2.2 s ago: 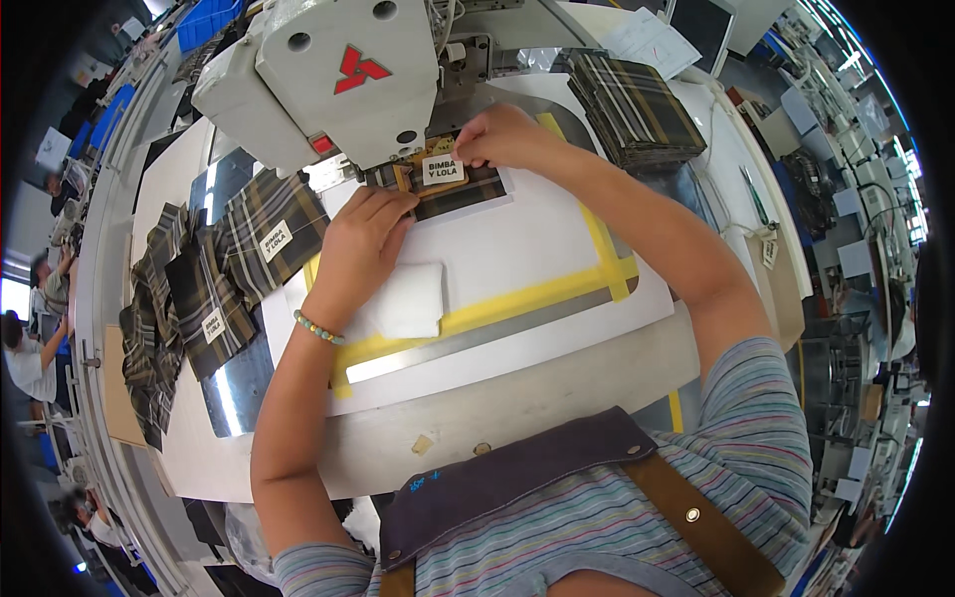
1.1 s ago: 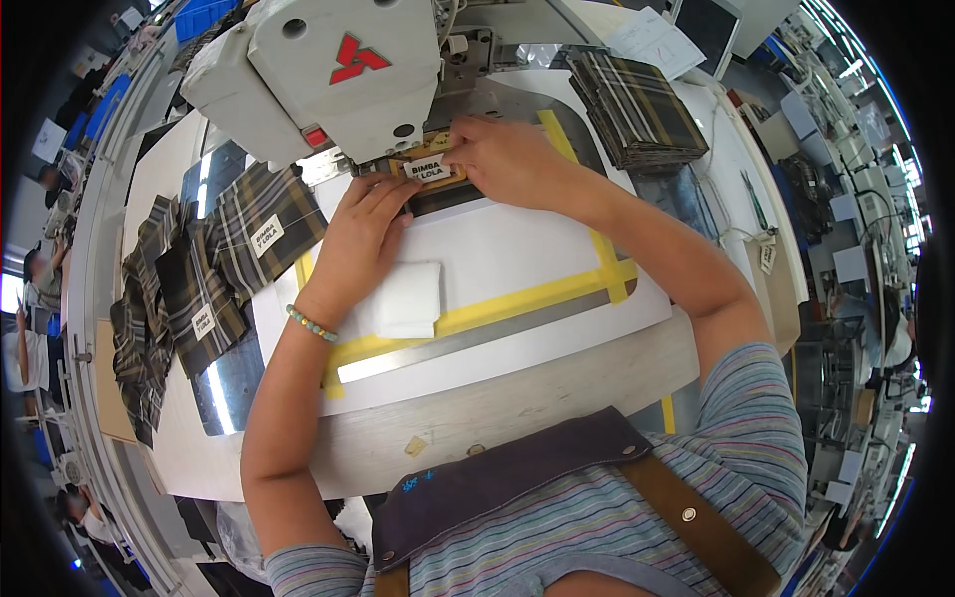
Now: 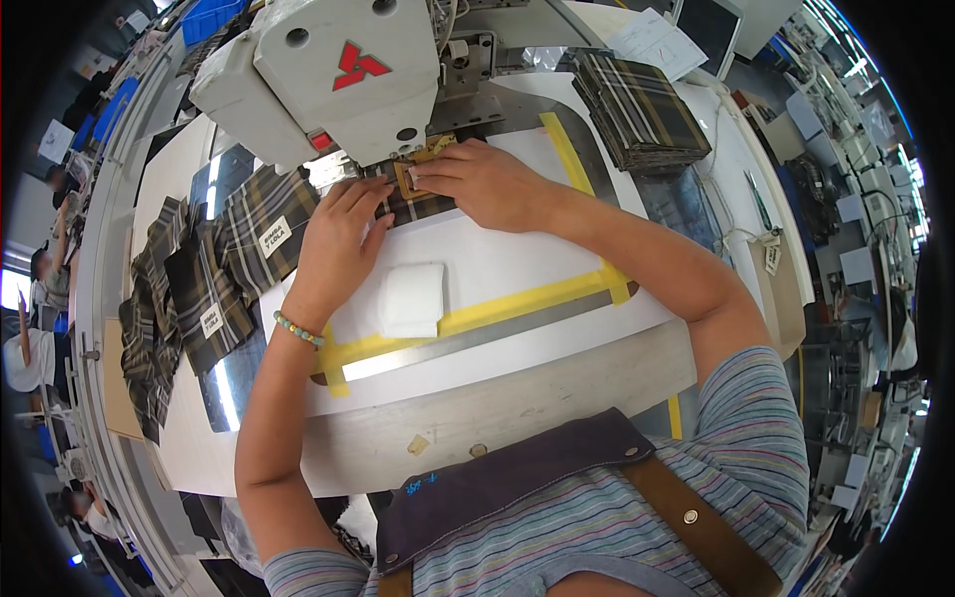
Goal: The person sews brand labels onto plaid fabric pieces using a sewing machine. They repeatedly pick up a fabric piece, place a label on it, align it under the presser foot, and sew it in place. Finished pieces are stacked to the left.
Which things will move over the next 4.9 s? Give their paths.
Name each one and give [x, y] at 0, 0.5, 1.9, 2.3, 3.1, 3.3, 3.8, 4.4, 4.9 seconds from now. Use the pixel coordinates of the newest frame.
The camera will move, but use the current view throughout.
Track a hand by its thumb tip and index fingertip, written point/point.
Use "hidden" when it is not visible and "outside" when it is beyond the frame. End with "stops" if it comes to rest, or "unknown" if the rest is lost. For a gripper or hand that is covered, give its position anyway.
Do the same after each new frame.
white BIMBA Y LOLA label: [419, 179] [423, 175] [430, 159] [430, 159] [413, 177] [413, 177] [414, 177] [414, 161] [430, 171]
plaid fabric piece: [424, 203] [421, 198] [434, 176] [434, 176] [430, 187] [429, 188] [428, 190] [423, 178] [399, 185]
left hand: [382, 219]/[388, 190] [381, 222]/[388, 197] [345, 235]/[353, 208] [377, 220]/[391, 204] [394, 218]/[407, 187] [394, 217]/[406, 188] [389, 219]/[405, 189] [373, 196]/[400, 172] [336, 223]/[338, 195]
right hand: [454, 193]/[425, 184] [453, 190]/[429, 182] [478, 157]/[454, 144] [527, 128]/[515, 118] [536, 125]/[523, 115] [535, 125]/[523, 115] [535, 126]/[522, 115] [531, 131]/[520, 126] [474, 194]/[469, 180]

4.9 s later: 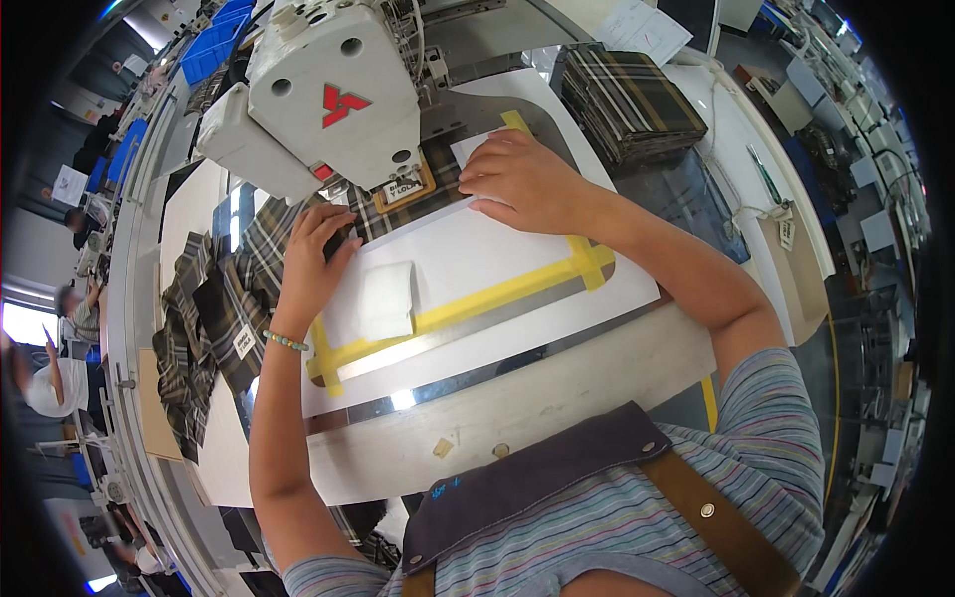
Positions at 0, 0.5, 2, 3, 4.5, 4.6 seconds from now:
plaid fabric piece: [406, 203] [435, 208] [435, 206] [424, 214] [326, 238] [312, 244]
left hand: [352, 244]/[351, 218] [393, 225]/[378, 211] [394, 225]/[377, 205] [400, 250]/[389, 249] [336, 246]/[311, 210] [327, 249]/[304, 214]
right hand: [477, 204]/[471, 191] [492, 214]/[493, 190] [484, 199]/[478, 184] [497, 217]/[500, 203] [537, 210]/[540, 205] [534, 211]/[537, 206]

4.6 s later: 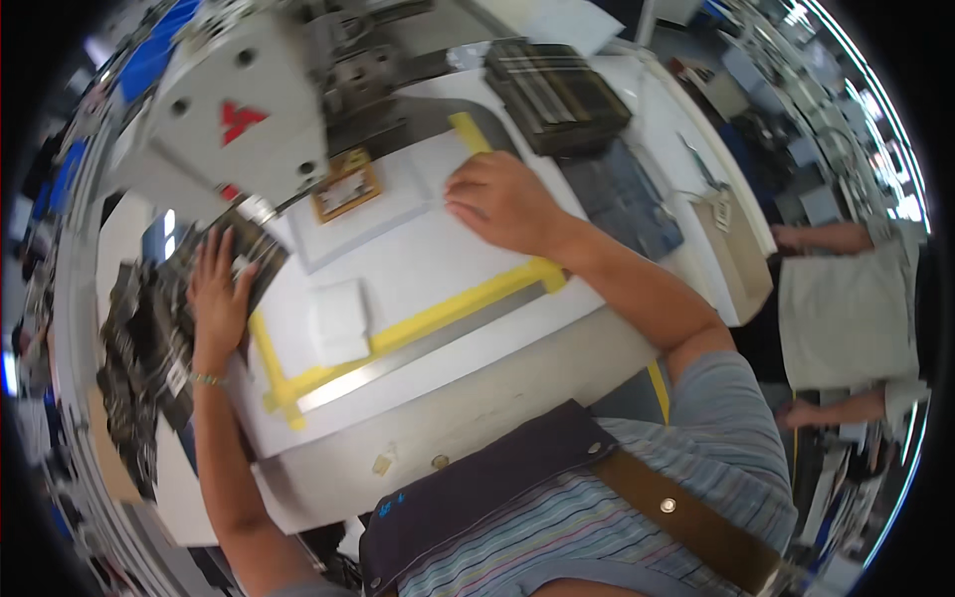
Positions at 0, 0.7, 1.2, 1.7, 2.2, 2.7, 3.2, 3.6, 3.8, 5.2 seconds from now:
plaid fabric piece: [239, 261] [217, 273] stops
thick stack of brand labels: hidden hidden hidden hidden hidden [719, 202] [712, 195] [717, 203] [715, 199] [445, 215]
left hand: [254, 266]/[230, 230] [376, 349]/[348, 263] [420, 326]/[404, 250] [415, 336]/[407, 262] [413, 330]/[401, 258] [317, 266]/[328, 233] [345, 278]/[353, 250] [362, 289]/[368, 262] [361, 291]/[367, 263] [439, 219]/[451, 180]
right hand: [456, 211]/[459, 206] [581, 110]/[580, 83] [549, 123]/[544, 121] [571, 101]/[568, 102] [691, 146]/[692, 139] [715, 186]/[725, 181] [708, 186]/[714, 184] [717, 210]/[730, 202] [712, 202]/[725, 190] [481, 228]/[473, 217]

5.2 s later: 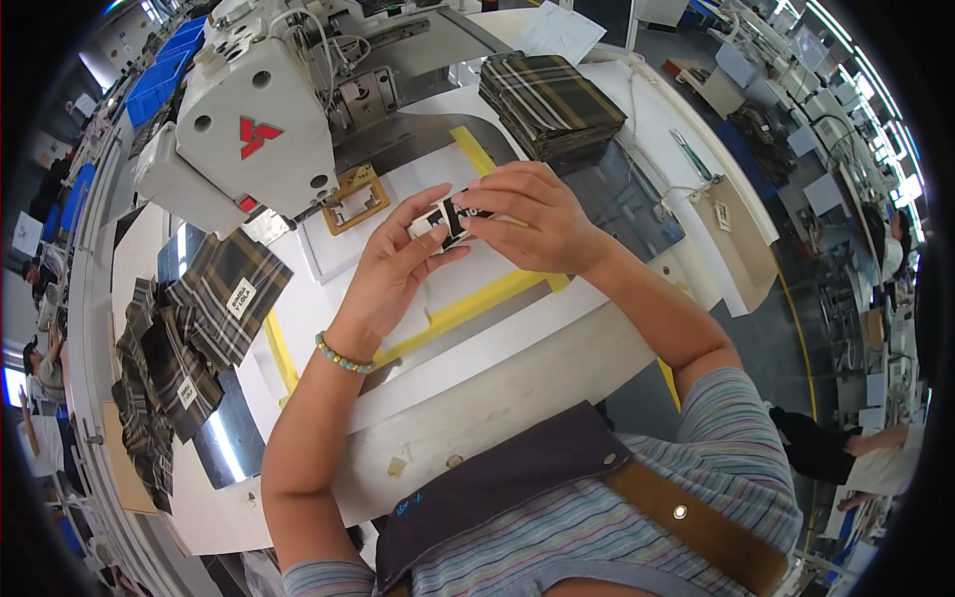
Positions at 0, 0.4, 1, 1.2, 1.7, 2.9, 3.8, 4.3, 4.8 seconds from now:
thick stack of brand labels: [445, 222] [439, 220] [436, 212] [422, 208] [409, 195] [418, 198] [464, 161] [444, 202] [437, 216]
small bunch of white brand labels: hidden [475, 216] [505, 169] [504, 171] [500, 193] [469, 235] stops
left hand: [440, 226]/[449, 189] [442, 227]/[441, 187] [431, 224]/[434, 191] [418, 217]/[418, 185] [404, 206]/[402, 175] [422, 207]/[416, 173] [462, 158]/[466, 144] [432, 205]/[443, 186] [424, 216]/[429, 191]
right hand: [480, 233]/[471, 222] [474, 239]/[452, 192] [519, 152]/[485, 158] [512, 155]/[478, 167] [498, 191]/[489, 186] [451, 212]/[437, 169] [484, 157]/[468, 133] [464, 210]/[460, 177] [451, 218]/[450, 199]

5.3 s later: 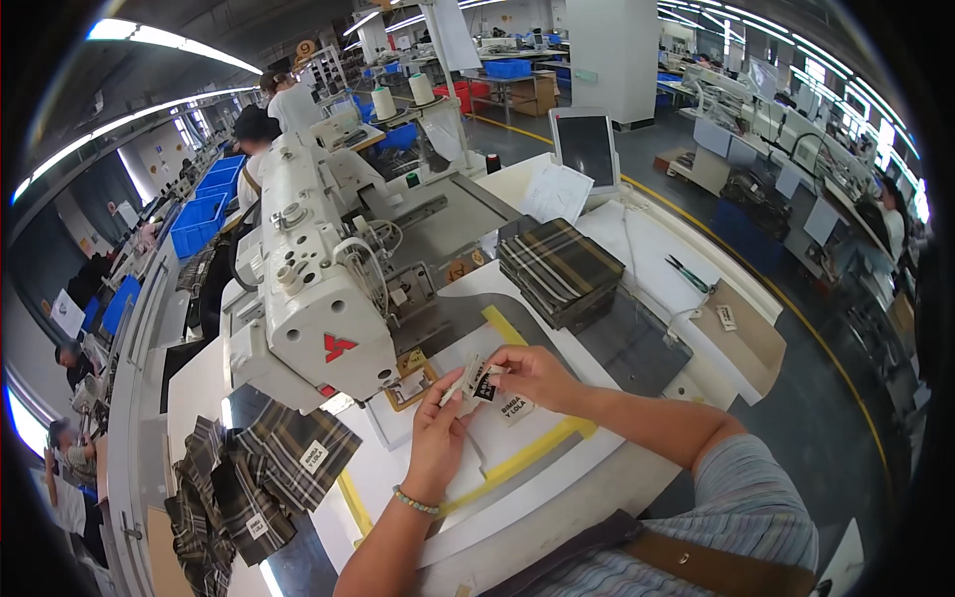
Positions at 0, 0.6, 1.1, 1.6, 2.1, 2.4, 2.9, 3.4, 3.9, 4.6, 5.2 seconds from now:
thick stack of brand labels: [476, 384] [478, 378] [463, 383] [462, 381] [461, 378] [461, 377] [461, 377] [461, 376] [454, 373] [459, 369] [477, 379]
folded black-backed brand label: hidden hidden [503, 358] [522, 367] [520, 405] [522, 399] [550, 373] [526, 402] [533, 405] hidden hidden
left hand: [458, 392]/[463, 369] [455, 393]/[455, 369] [454, 387]/[457, 365] [451, 385]/[454, 363] [448, 382]/[452, 361] [449, 382]/[452, 361] [449, 383]/[452, 362] [448, 382]/[451, 360] [443, 381]/[446, 358] [448, 382]/[445, 352] [481, 400]/[458, 355]
right hand: [490, 384]/[484, 377] [481, 380]/[473, 359] [507, 360]/[509, 353] [535, 379]/[529, 379] [533, 420]/[528, 417] [536, 407]/[531, 403] [552, 371]/[546, 359] [531, 425]/[530, 419] [497, 384]/[493, 366] [528, 416]/[523, 415] [494, 396]/[481, 333]

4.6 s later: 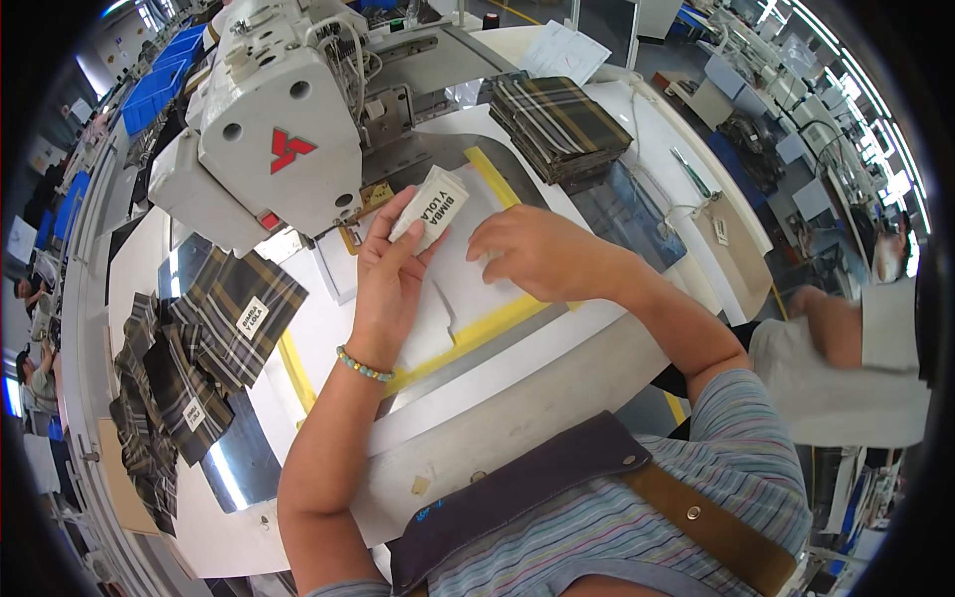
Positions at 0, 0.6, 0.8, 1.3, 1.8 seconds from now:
thick stack of brand labels: [431, 209] [452, 221] [453, 223] [476, 218] [531, 162]
left hand: [418, 221]/[416, 189] [455, 248]/[432, 192] [459, 254]/[430, 193] [450, 248]/[437, 204] [408, 213]/[418, 185]
right hand: [506, 275]/[500, 273] [473, 243]/[462, 170] [470, 247]/[461, 182] [482, 241]/[478, 186] [534, 180]/[527, 113]

